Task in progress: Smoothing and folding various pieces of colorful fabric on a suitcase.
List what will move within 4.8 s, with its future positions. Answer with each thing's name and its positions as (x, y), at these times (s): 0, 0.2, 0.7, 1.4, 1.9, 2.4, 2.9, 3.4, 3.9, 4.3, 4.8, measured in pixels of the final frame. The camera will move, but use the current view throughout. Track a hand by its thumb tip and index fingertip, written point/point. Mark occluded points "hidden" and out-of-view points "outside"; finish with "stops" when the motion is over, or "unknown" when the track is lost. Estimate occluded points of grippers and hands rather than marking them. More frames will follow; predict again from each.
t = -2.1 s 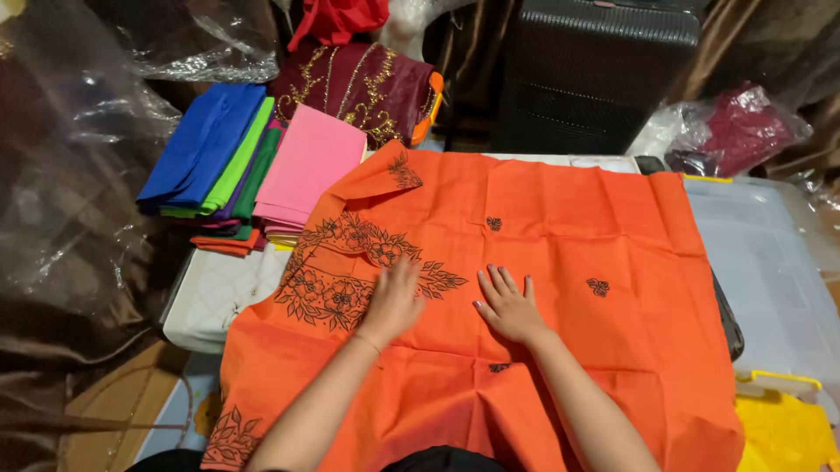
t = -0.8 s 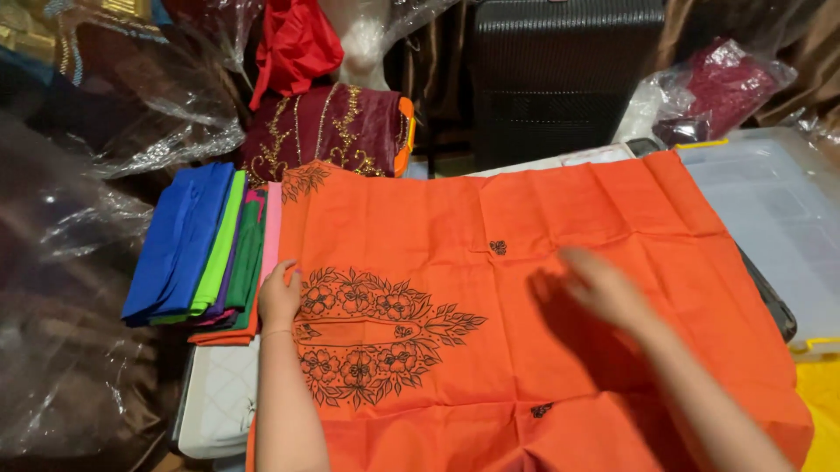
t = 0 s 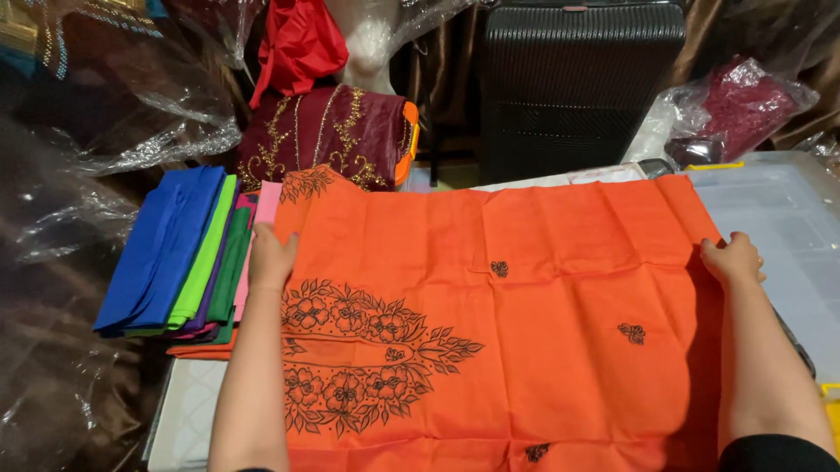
orange embroidered tunic: (505, 338) (507, 338) (511, 287) (508, 322) (511, 364) (512, 378) (511, 354) (505, 353) (508, 354) (495, 330) (487, 263)
left hand: (291, 237)/(272, 229) (290, 228)/(284, 221) (216, 167)/(205, 154) (233, 280)/(226, 261) (239, 299)/(249, 283) (271, 290)/(281, 268) (468, 320)/(459, 285) (394, 266)/(376, 237) (316, 251)/(328, 218) (317, 207)/(314, 203) (369, 209)/(353, 187)
right hand: (705, 241)/(731, 237) (720, 253)/(723, 244) (808, 166)/(831, 167) (795, 249)/(797, 230) (785, 289)/(764, 271) (774, 281)/(784, 256) (560, 267)/(561, 250) (565, 248)/(567, 240) (574, 247)/(572, 241) (584, 214)/(582, 203) (511, 197)/(521, 179)

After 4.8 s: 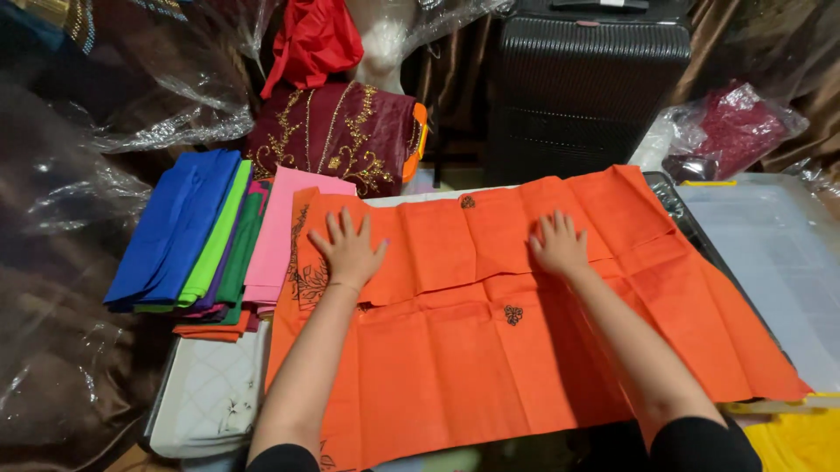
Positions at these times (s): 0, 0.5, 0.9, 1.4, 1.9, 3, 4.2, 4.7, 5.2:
orange embroidered tunic: (505, 308) (495, 325) (495, 325) (495, 325) (495, 325) (524, 380) (525, 330) (521, 315) (521, 321)
left hand: (382, 242)/(365, 216) (470, 456)/(469, 382) (434, 456)/(460, 412) (424, 456)/(449, 409) (407, 452)/(432, 402) outside (276, 332)/(322, 322) (346, 361)/(339, 322) (295, 349)/(297, 317)
right hand: (530, 235)/(540, 218) (589, 338)/(590, 315) (610, 359)/(614, 339) (700, 359)/(715, 339) (612, 429)/(585, 377) outside (559, 329)/(568, 299) (519, 337)/(519, 311) (519, 339)/(518, 312)

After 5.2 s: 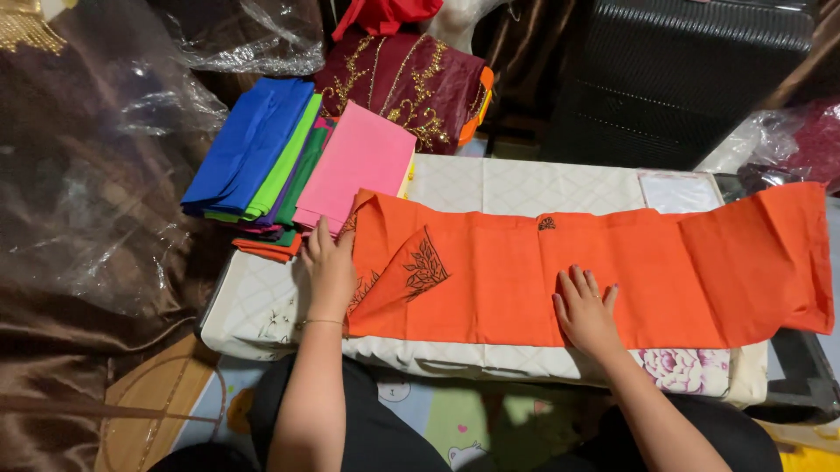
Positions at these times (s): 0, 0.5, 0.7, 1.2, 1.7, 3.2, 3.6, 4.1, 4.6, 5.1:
orange embroidered tunic: (564, 278) (563, 272) (560, 273) (561, 277) (564, 277) (557, 274) (539, 286) (496, 276) stops
left hand: (347, 261)/(353, 233) (382, 258)/(392, 251) (390, 256)/(383, 249) (383, 244)/(384, 241) (365, 271)/(342, 239) (347, 277)/(339, 253) (303, 240)/(294, 209) (489, 303)/(499, 277) (633, 357)/(632, 313) (637, 354)/(632, 311)
right hand: (557, 297)/(561, 272) (462, 316)/(447, 300) (432, 303)/(429, 296) (421, 310)/(411, 290) (418, 315)/(404, 291) (378, 348)/(354, 322) (620, 308)/(619, 279) (751, 318)/(759, 326) (823, 324)/(806, 321) (798, 314)/(807, 322)

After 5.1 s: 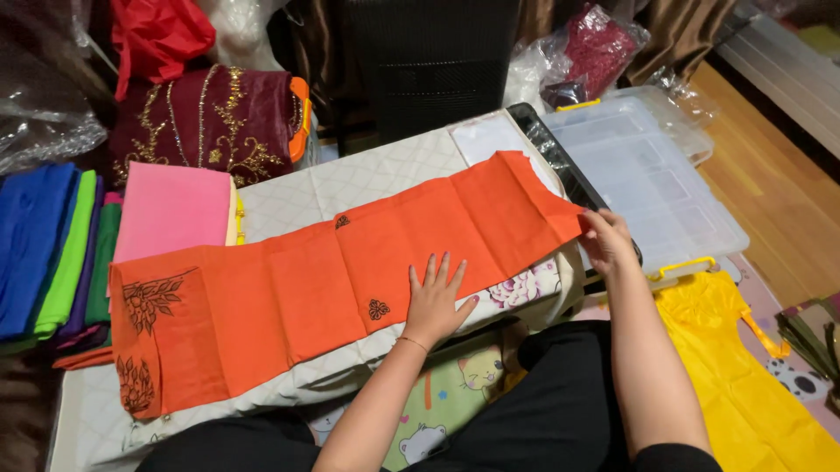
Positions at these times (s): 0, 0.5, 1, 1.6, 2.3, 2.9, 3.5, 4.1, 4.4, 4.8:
orange embroidered tunic: (357, 275) (357, 271) (354, 277) (312, 269) (253, 326) (274, 319) (363, 282) stops
left hand: (477, 298)/(464, 263) (445, 292)/(449, 262) (390, 320)/(359, 285) (392, 321)/(359, 296) (372, 351)/(361, 354) (370, 386)/(375, 367) (342, 337)/(307, 305) (267, 334)/(257, 336) (261, 339)/(254, 337) (260, 337)/(265, 335)
right hand: (584, 209)/(595, 211) (510, 233)/(521, 238) (517, 201)/(526, 208) (348, 262)/(360, 269) (230, 433)/(216, 420) (376, 275)/(376, 260) (408, 275)/(409, 247) (399, 282)/(404, 251) (400, 283)/(403, 249) (299, 379)/(282, 323)

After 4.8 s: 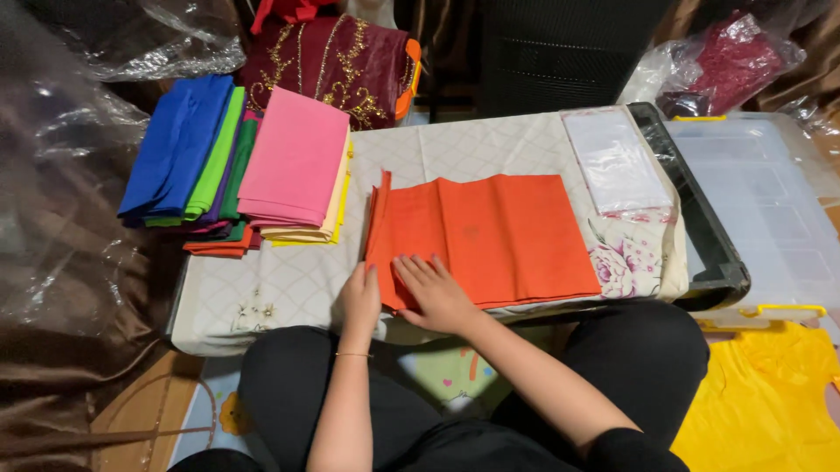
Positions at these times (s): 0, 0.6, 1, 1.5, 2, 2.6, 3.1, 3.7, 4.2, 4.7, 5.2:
left hand: (375, 266)/(374, 267) (400, 295)/(382, 267) (393, 297)/(384, 267) (388, 284)/(379, 284) (375, 281)/(356, 267) (366, 277)/(342, 252) (461, 251)/(452, 224) (448, 244)/(433, 225) (437, 235)/(435, 219) stops
right hand: (402, 312)/(398, 258) (401, 295)/(406, 262) (416, 270)/(426, 243) (441, 261)/(445, 231) (393, 307)/(383, 268) (463, 264)/(453, 234) (483, 243)/(484, 217) (488, 235)/(501, 211) (498, 227)/(500, 212) (499, 225)/(495, 207) (507, 197)/(509, 181)

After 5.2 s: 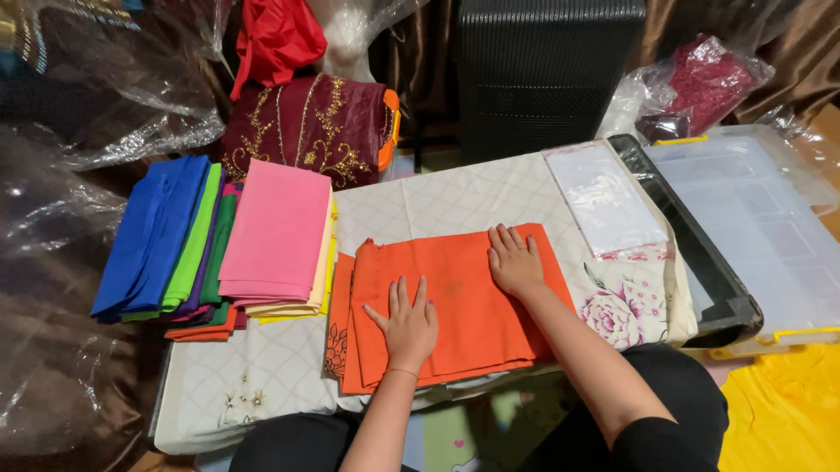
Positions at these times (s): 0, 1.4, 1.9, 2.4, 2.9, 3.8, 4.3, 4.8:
orange embroidered tunic: (451, 307) (446, 308) (456, 317) (454, 312) (441, 312) (483, 324) (481, 310) (451, 328)
left hand: (427, 303)/(423, 279) (521, 365)/(527, 312) (515, 343)/(547, 322) (436, 363)/(428, 324) (340, 324)/(345, 313) (403, 279)/(382, 270) (491, 297)/(495, 271) (510, 300)/(510, 275)
right hand: (493, 251)/(493, 233) (548, 320)/(540, 307) (538, 312)/(545, 268) (521, 314)/(516, 292) (538, 278)/(535, 262) (574, 282)/(580, 284) (571, 295)/(581, 280) (543, 295)/(524, 276)

